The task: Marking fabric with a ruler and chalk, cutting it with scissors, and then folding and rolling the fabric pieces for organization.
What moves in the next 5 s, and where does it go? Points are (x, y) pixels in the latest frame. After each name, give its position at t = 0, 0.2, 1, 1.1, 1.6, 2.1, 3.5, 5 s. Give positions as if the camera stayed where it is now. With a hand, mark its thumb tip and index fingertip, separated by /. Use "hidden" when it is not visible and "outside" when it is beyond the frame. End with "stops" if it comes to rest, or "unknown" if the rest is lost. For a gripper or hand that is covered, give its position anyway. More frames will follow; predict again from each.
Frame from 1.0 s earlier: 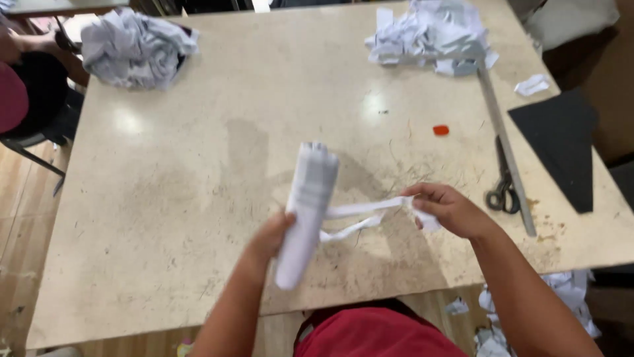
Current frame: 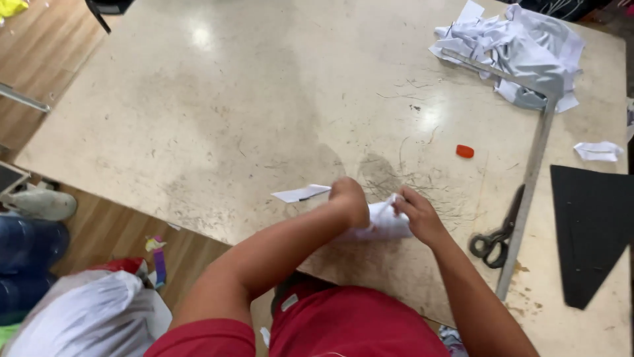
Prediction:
rolled white fabric bundle: (378, 222) (364, 220) (343, 226) (339, 225) (342, 221) (339, 201) (347, 223) (313, 230)
narrow white fabric strip: (384, 208) (379, 197) (355, 205) (353, 202) (353, 219) (342, 194) (348, 224) (332, 219)
left hand: (370, 226)/(350, 209) (378, 212)/(367, 212) (348, 215)/(344, 219) (347, 209)/(343, 217) (349, 213)/(345, 224) (332, 174)/(327, 174) (345, 225)/(344, 233) (334, 238)/(332, 242)
right hand: (393, 201)/(395, 208) (382, 193)/(380, 196) (356, 215)/(363, 210) (340, 219)/(351, 216) (356, 220)/(362, 225) (359, 217)/(362, 229) (361, 244)/(357, 243) (332, 237)/(338, 233)

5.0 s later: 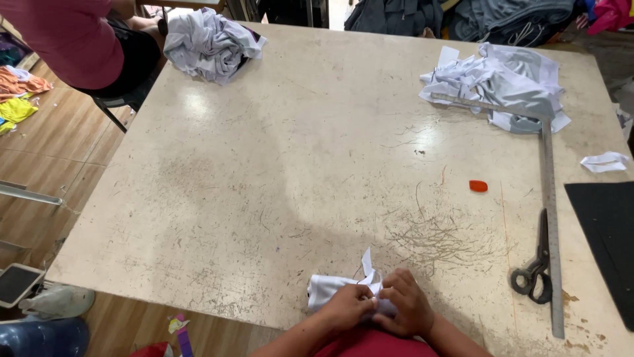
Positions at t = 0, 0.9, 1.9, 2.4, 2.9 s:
rolled white fabric bundle: (355, 296) (349, 285) (353, 254) (384, 248) (370, 218)
narrow white fabric strip: (371, 281) (358, 275) (354, 243) (386, 248) (370, 219)
red tailor's chalk: (478, 185) (478, 185) (478, 185) (478, 185) (478, 202)
left hand: (376, 299)/(375, 304) (359, 250)/(336, 251) (340, 220)/(338, 217) (378, 271)/(363, 240) (364, 230)/(351, 202)
right hand: (377, 303)/(383, 297) (367, 297)/(381, 304) (362, 252)/(369, 258) (448, 202)/(453, 204) (470, 205)/(472, 196)

